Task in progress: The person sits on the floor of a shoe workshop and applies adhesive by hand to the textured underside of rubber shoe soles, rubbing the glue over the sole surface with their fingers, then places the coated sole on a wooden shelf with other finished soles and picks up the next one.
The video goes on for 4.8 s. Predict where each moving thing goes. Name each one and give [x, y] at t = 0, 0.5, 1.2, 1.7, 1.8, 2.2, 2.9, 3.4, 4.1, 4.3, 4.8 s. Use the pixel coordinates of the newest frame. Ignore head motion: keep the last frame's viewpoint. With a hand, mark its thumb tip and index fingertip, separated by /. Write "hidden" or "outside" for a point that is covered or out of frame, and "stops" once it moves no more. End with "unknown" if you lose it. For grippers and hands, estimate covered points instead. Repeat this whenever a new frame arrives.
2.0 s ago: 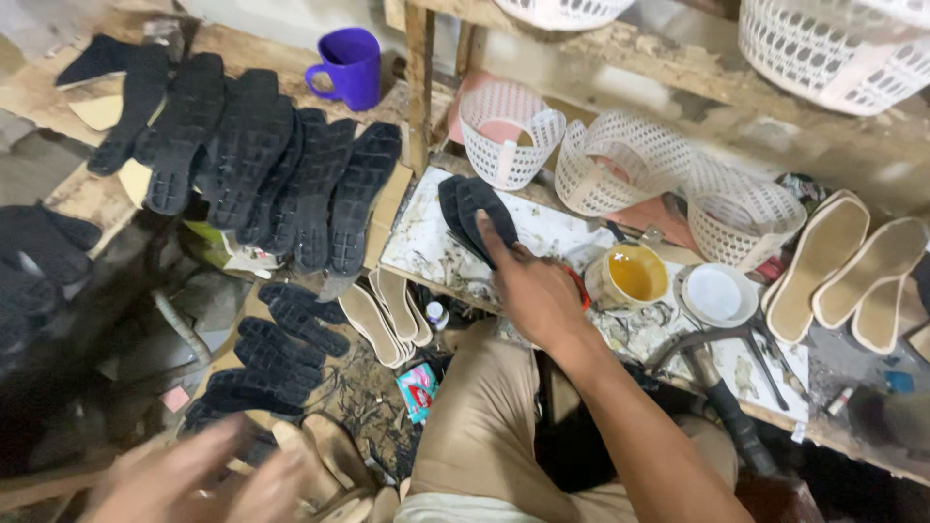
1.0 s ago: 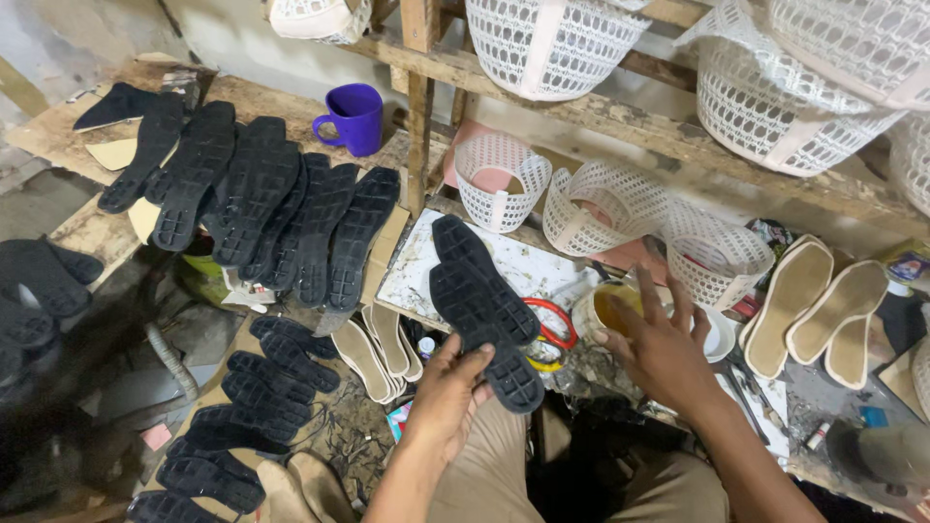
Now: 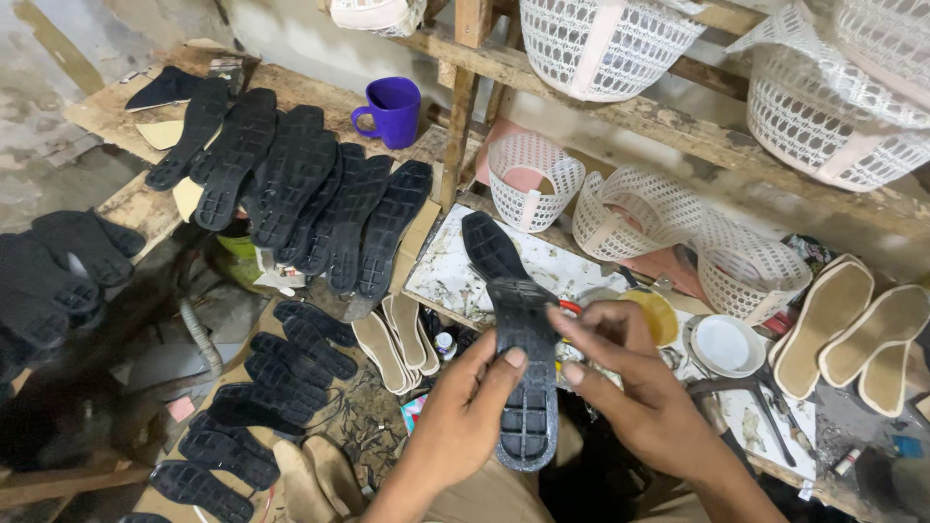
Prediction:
black rubber sole: [523, 370] [473, 342] [476, 324] [414, 299] [409, 298] [409, 302] [487, 382] [461, 376] [479, 392] [489, 386] [514, 371]
left hand: [514, 356]/[532, 341] [473, 339]/[495, 322] [473, 334]/[490, 306] [465, 321]/[403, 282] [470, 326]/[395, 282] [476, 327]/[402, 282] [491, 361]/[485, 309] [453, 331]/[451, 291] [483, 392]/[469, 341] [494, 403]/[478, 338] [519, 387]/[518, 322]
right hand: [576, 382]/[557, 326] [551, 402]/[519, 377] [544, 381]/[514, 355] [560, 397]/[518, 369] [556, 397]/[518, 360] [545, 404]/[509, 359] [558, 358]/[522, 331] [552, 397]/[505, 380] [626, 337]/[632, 306] [650, 328]/[660, 323] [570, 350]/[537, 332]

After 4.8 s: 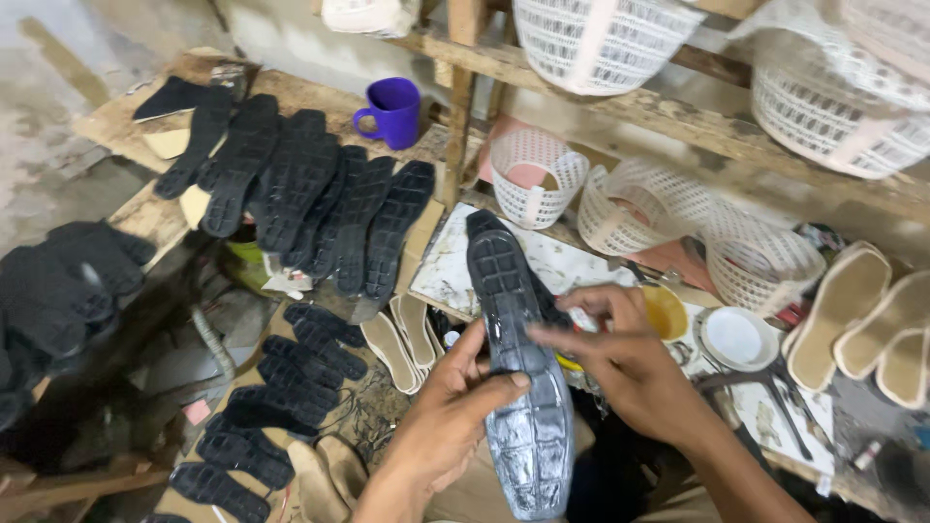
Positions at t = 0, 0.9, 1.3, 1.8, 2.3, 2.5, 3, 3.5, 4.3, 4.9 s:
black rubber sole: [519, 370] [469, 330] [463, 319] [423, 305] [413, 297] [483, 274] [480, 381] [506, 338] [419, 374] [359, 295]
left hand: [523, 387]/[522, 321] [489, 349]/[454, 278] [483, 336]/[441, 275] [472, 322]/[414, 272] [465, 325]/[399, 269] [450, 334]/[412, 260] [489, 367]/[496, 329] [505, 363]/[505, 325] [416, 354]/[400, 329] [367, 278]/[341, 240]
right hand: [574, 349]/[541, 331] [573, 362]/[531, 344] [570, 361]/[526, 341] [559, 401]/[512, 372] [563, 404]/[518, 363] [591, 357]/[574, 309] [561, 365]/[518, 353] [546, 367]/[571, 281] [542, 371]/[518, 323] [535, 350]/[538, 289]

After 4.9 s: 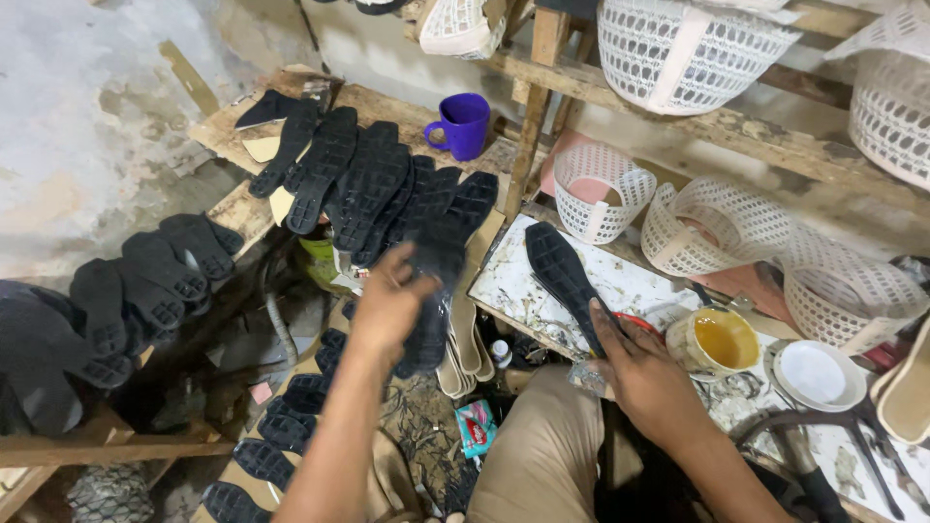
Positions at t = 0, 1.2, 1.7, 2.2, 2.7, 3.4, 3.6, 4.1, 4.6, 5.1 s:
black rubber sole: [429, 295] [364, 181] stops
black rubber sole: [570, 286] [598, 346] [681, 361] [723, 362] [657, 307] [658, 312] [710, 378] [719, 392] [673, 370] [648, 339]
left hand: [433, 281]/[411, 243] [563, 355]/[565, 342] [595, 363]/[609, 353] [601, 358]/[621, 342] [591, 343]/[543, 301] [546, 334]/[482, 269] [576, 357]/[546, 302] [589, 373]/[595, 335] [583, 355]/[582, 324] [549, 397]/[557, 335]
right hand: [592, 365]/[599, 303] [702, 359]/[713, 332] [690, 385]/[673, 349] [668, 404]/[641, 368] [664, 427]/[623, 391] [682, 401]/[666, 348] [664, 392]/[646, 342] [652, 399]/[624, 377] [619, 416]/[654, 333] [706, 358]/[711, 342]

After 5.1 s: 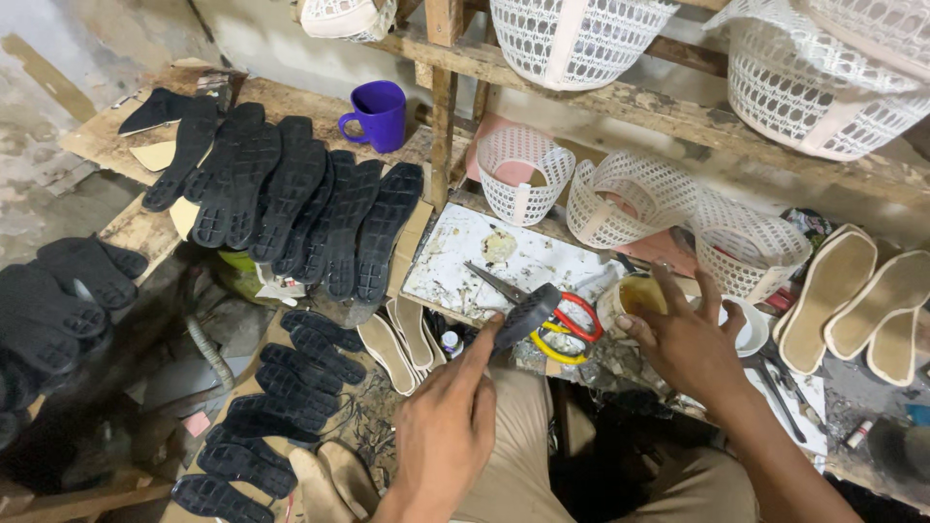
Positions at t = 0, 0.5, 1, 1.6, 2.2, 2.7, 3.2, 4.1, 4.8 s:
black rubber sole: [520, 323] [531, 393] [528, 378] [514, 365] [471, 330] [445, 316] [488, 284] [517, 370] [523, 373]
left hand: [482, 385]/[483, 322] [540, 410]/[538, 344] [538, 383]/[535, 321] [535, 384]/[520, 313] [502, 346]/[468, 284] [495, 336]/[438, 283] [503, 353]/[474, 276] [523, 330]/[526, 294] [530, 364]/[525, 314]
right hand: [630, 324]/[634, 308] [624, 342]/[606, 312] [607, 387]/[570, 366] [606, 381]/[567, 358] [602, 398]/[556, 378] [579, 416]/[548, 388] [635, 358]/[629, 316] [617, 365]/[571, 347] [620, 377]/[561, 338]

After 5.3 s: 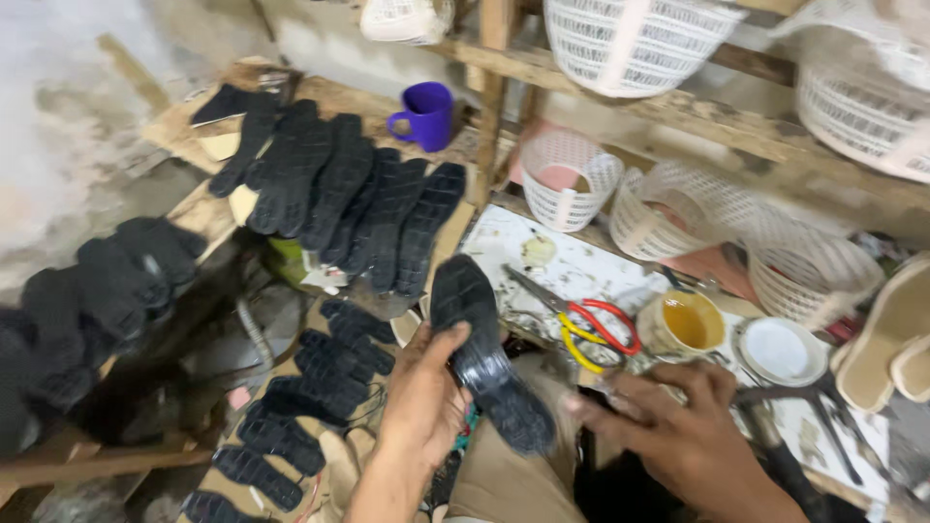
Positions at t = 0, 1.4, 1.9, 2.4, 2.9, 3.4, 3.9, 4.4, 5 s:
black rubber sole: [484, 349] [337, 190] stops
bunch of black rubber soles: [87, 298] [87, 298] [87, 298] [87, 298] [87, 298] [92, 293] [52, 288] outside outside
left hand: [467, 337]/[468, 315] [5, 364]/outside outside [132, 332]/[37, 305] [90, 318]/[82, 291] [67, 335]/[61, 290] [3, 302]/outside outside outside
right hand: [639, 431]/[577, 404] [560, 368]/[563, 302] [560, 363]/[555, 317] [553, 372]/[544, 330] [568, 369]/[555, 323] [562, 372]/[545, 333] [562, 372]/[538, 352] [568, 373]/[537, 357] [553, 379]/[536, 342]

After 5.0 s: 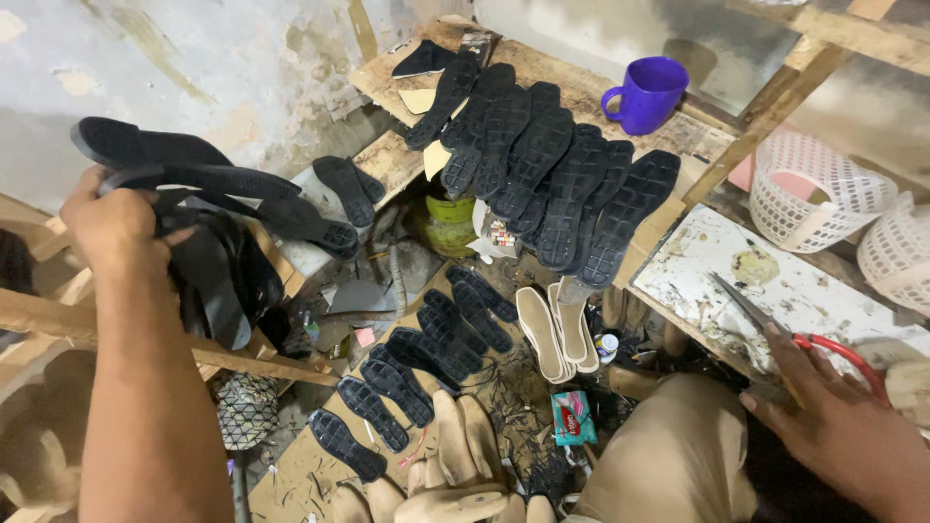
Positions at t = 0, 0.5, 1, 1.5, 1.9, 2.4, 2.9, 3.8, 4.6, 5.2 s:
bunch of black rubber soles: [196, 177] [222, 184] [667, 273] [913, 323] [808, 322] [795, 306] [893, 333] [810, 353] [863, 346] [840, 306]
left hand: [142, 190]/[135, 147] [193, 204]/[186, 182] [631, 349]/[649, 299] [847, 413]/outside [772, 423]/[863, 389] [756, 425]/[832, 385] [780, 431]/[898, 413] [771, 365]/[732, 345] [812, 381]/[805, 363] [839, 362]/[798, 326]
right hand: [770, 418]/[755, 371] [766, 399]/[806, 333] outside outside [872, 335]/outside [823, 349]/[917, 284] outside [866, 377]/outside outside [894, 353]/outside

